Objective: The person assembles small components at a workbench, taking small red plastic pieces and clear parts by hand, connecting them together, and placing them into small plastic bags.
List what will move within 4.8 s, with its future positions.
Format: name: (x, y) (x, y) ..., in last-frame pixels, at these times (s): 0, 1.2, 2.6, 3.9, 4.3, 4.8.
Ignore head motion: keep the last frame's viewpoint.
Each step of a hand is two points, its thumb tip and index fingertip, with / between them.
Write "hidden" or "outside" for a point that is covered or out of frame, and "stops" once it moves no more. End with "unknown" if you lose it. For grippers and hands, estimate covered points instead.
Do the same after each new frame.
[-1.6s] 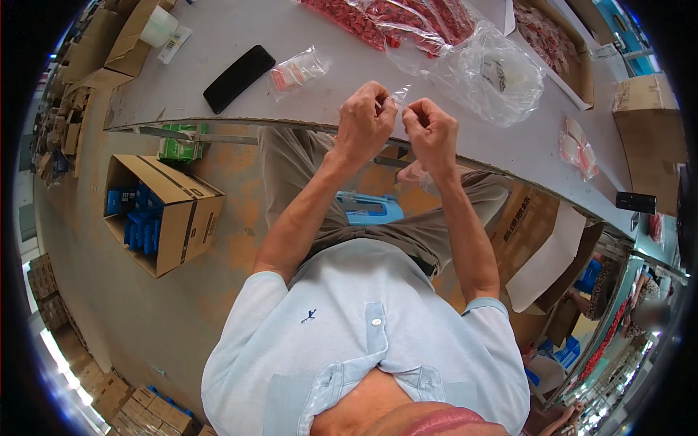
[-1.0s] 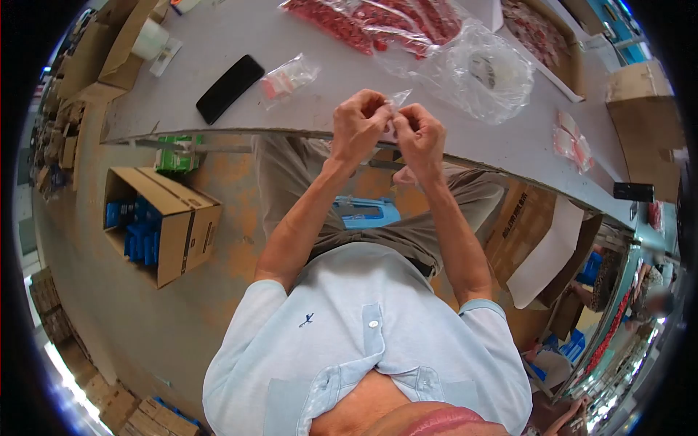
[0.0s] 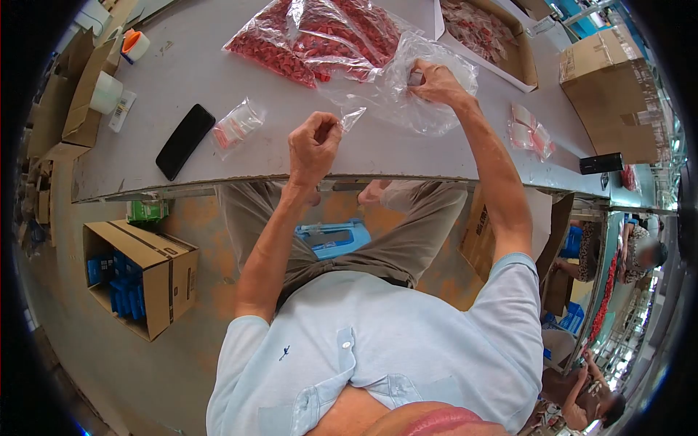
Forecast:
small clear zip bag: (351, 120) (347, 118) (353, 117) (301, 106) (302, 106) (320, 108)
tiny silvery part: hidden (424, 79) (355, 116) hidden hidden hidden
left hand: (337, 127)/(336, 124) (334, 125)/(333, 122) (349, 117)/(349, 116) (289, 110)/(288, 111) (289, 110)/(290, 109) (311, 111)/(311, 111)
right hand: (410, 89)/(413, 74) (429, 81)/(429, 77) (360, 121)/(355, 111) (322, 73)/(325, 64) (332, 76)/(333, 65) (333, 104)/(335, 99)

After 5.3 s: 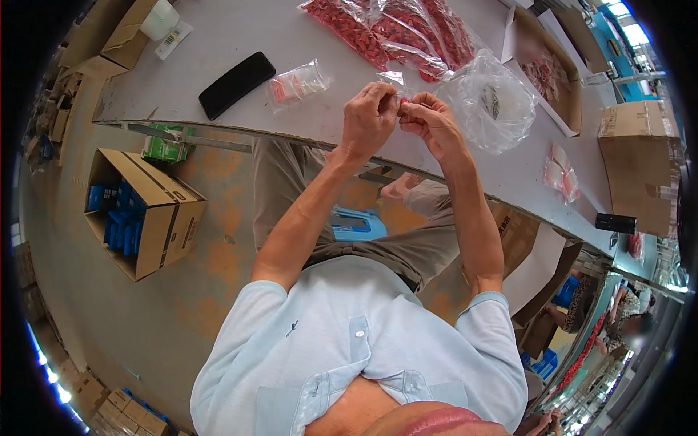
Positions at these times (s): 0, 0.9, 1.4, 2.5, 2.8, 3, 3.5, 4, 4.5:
small clear zip bag: (393, 82) (393, 88) (393, 87) (398, 96) (402, 100) (403, 112) (404, 118) (395, 113) (400, 118)
small red plastic pieces: (402, 104) (400, 100) (401, 100) (393, 97) (399, 102) (401, 114) (397, 127) (387, 124) (395, 128)
left hand: (392, 94)/(393, 91) (394, 98)/(395, 95) (392, 98)/(395, 95) (387, 96)/(387, 95) (393, 96)/(391, 99) (396, 101)/(394, 107) (400, 110)/(400, 105) (390, 102)/(390, 96) (398, 109)/(400, 103)

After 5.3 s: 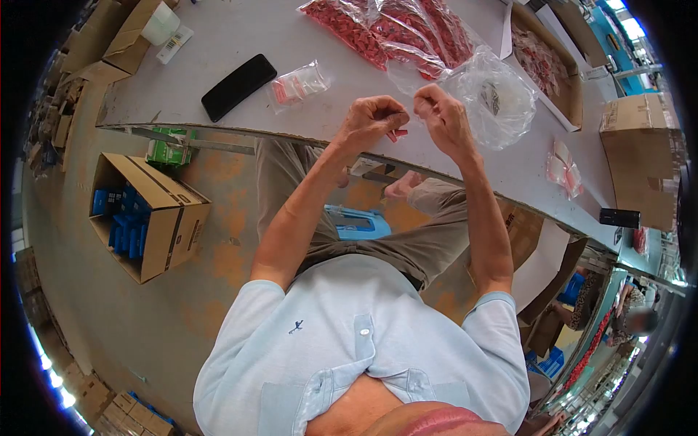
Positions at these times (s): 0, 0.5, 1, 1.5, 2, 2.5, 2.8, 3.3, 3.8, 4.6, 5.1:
left hand: (406, 117)/(407, 115) (398, 109)/(401, 103) (402, 111)/(403, 108) (399, 107)/(399, 102) (400, 108)/(400, 107) (403, 113)/(402, 110) (405, 116)/(403, 114) (398, 120)/(396, 119) (398, 118)/(396, 117) (394, 113)/(394, 112) (392, 109)/(393, 107)
right hand: (418, 99)/(418, 99) (418, 111)/(414, 110) (417, 110)/(413, 109) (416, 109)/(413, 107) (416, 111)/(413, 111) (418, 117)/(417, 118) (414, 116)/(412, 118) (414, 121)/(411, 121) (414, 117)/(411, 118) (407, 113)/(406, 111) (406, 113)/(405, 111)

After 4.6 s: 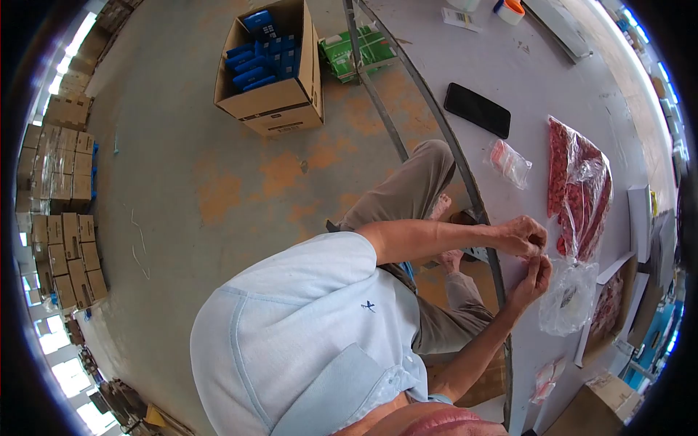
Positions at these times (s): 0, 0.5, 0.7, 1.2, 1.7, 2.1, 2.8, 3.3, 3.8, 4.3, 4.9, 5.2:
small clear zip bag: (533, 257) (532, 257) (533, 255) (533, 258) (533, 258) (531, 257) (530, 265) (597, 315) (553, 293) (543, 290) (538, 300) (536, 299)
small red plastic pieces: (522, 259) (523, 257) (524, 256) hidden hidden hidden (526, 271) (594, 311) (545, 295) (538, 292) (535, 305) (571, 313)
left hand: (538, 253)/(537, 251) (540, 250)/(540, 248) (540, 247)/(540, 247) (537, 255)/(537, 250) (532, 254)/(533, 252) (538, 251)/(538, 249) (543, 250)/(541, 252) (542, 252)/(540, 252) (552, 278)/(559, 273) (545, 285)/(548, 280) (540, 293)/(543, 290) (536, 293)/(537, 293)
right hand: (538, 258)/(537, 255) (538, 257)/(538, 255) (539, 258)/(538, 257) (540, 259)/(539, 256) (537, 258)/(536, 256) (539, 260)/(537, 259) (539, 271)/(538, 270) (597, 325)/(601, 321) (554, 300)/(565, 294) (548, 296)/(548, 293) (542, 303)/(542, 300) (537, 303)/(537, 301)

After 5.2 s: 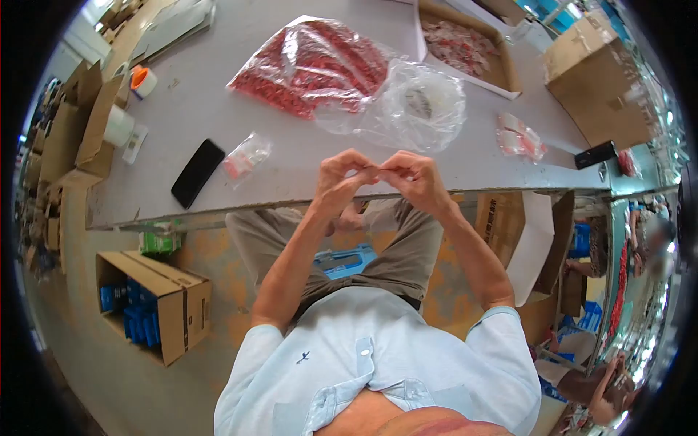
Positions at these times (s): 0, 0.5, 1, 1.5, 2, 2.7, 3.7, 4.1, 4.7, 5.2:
small clear zip bag: (378, 171) (467, 52) hidden hidden hidden hidden hidden hidden hidden hidden
small clear zip bag: hidden hidden hidden (266, 142) (273, 133) (281, 135) (318, 158) (325, 167) (323, 152) (336, 154)
small red plastic pieces: (417, 122) (459, 52) hidden hidden hidden hidden hidden hidden hidden hidden
left hand: (372, 169)/(372, 169) (337, 158)/(336, 156) (307, 173)/(304, 170) (266, 166)/(259, 154) (266, 166)/(260, 155) (258, 162)/(248, 153) (323, 162)/(319, 165) (326, 166)/(324, 167) (324, 165)/(321, 163) (330, 158)/(327, 158)
right hand: (382, 173)/(382, 171) (475, 63)/(470, 61) (322, 150)/(321, 148) (268, 132)/(270, 134) (278, 124)/(283, 127) (294, 126)/(293, 129) (322, 161)/(325, 157) (331, 160)/(326, 161) (338, 160)/(338, 161) (341, 161)/(342, 161)

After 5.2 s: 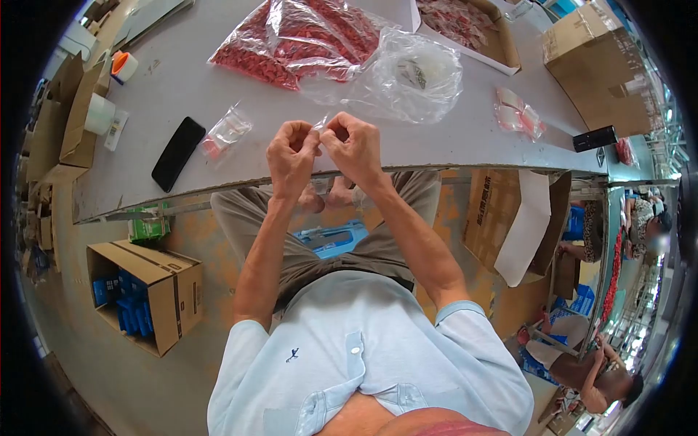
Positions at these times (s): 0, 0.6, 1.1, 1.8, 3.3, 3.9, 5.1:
small clear zip bag: (321, 125) (335, 123) (336, 124) (338, 117) (331, 111) (303, 115) (293, 115)
left hand: (314, 129)/(311, 129) (324, 124)/(322, 121) (326, 125)/(323, 122) (330, 114)/(329, 114) (324, 111)/(325, 112) (293, 115)/(294, 113) (283, 114)/(284, 113)
right hand: (326, 133)/(328, 132) (427, 79)/(425, 74) (419, 88)/(419, 83) (402, 81)/(397, 83) (367, 110)/(362, 104) (342, 87)/(332, 82) (309, 73)/(306, 71)

